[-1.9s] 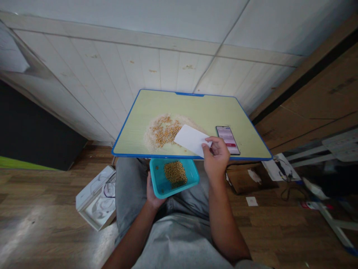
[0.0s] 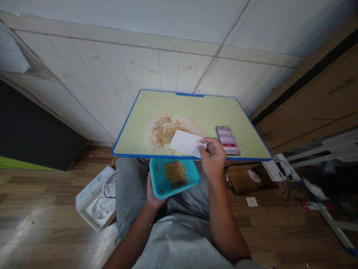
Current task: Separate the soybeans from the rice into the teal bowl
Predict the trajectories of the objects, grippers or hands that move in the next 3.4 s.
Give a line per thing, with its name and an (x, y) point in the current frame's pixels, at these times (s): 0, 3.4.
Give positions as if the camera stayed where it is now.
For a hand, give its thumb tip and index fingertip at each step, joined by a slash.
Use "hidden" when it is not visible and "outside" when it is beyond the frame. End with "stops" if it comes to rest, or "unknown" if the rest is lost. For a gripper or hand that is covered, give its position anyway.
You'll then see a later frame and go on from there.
white plastic scraper card: (187, 144) (188, 136)

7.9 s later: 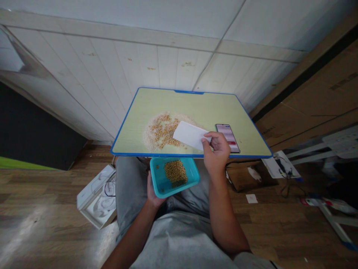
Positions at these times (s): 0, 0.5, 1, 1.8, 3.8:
white plastic scraper card: (191, 135) (186, 144) (203, 135) (190, 137) (181, 139)
right hand: (203, 139)/(202, 138) (197, 144)/(197, 143) (213, 139)/(215, 138) (201, 141)/(200, 139) (192, 142)/(191, 141)

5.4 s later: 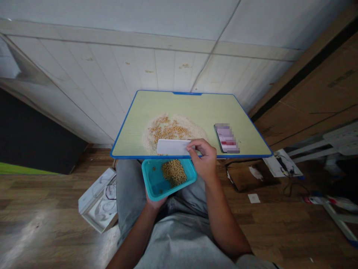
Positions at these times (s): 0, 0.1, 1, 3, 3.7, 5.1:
white plastic scraper card: (175, 147) (174, 147) (174, 147) (176, 148) (177, 148) (183, 145)
right hand: (188, 147)/(186, 149) (188, 147)/(187, 149) (186, 147)/(185, 148) (185, 147)/(187, 148) (188, 148)/(186, 149) (193, 146)/(193, 146)

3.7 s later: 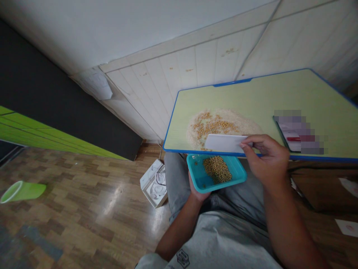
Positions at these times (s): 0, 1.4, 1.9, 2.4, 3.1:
white plastic scraper card: (227, 143) (234, 140) (227, 146) (221, 142) (221, 145)
right hand: (240, 144)/(239, 145) (247, 142)/(248, 142) (240, 147)/(239, 147) (235, 144)/(234, 145) (238, 146)/(234, 147)

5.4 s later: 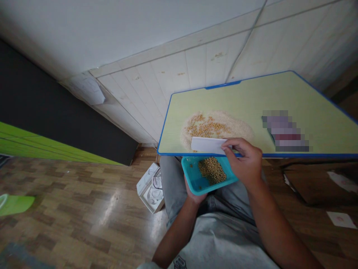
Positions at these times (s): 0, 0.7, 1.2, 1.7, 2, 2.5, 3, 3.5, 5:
white plastic scraper card: (210, 146) (225, 135) (214, 147) (237, 132) (248, 128) (245, 126) (246, 123) (247, 121) (241, 129)
left hand: (195, 163)/(206, 155) (193, 163)/(206, 156) (194, 164)/(207, 156) (191, 167)/(206, 160) (190, 167)/(206, 161) (190, 167)/(207, 161) (192, 167)/(206, 163) stops
right hand: (223, 146)/(220, 148) (238, 139)/(240, 138) (227, 148)/(224, 145) (249, 134)/(253, 133) (262, 130)/(268, 129) (258, 128)/(265, 127) (255, 131)/(264, 122) (257, 130)/(268, 125) (252, 138)/(251, 131)

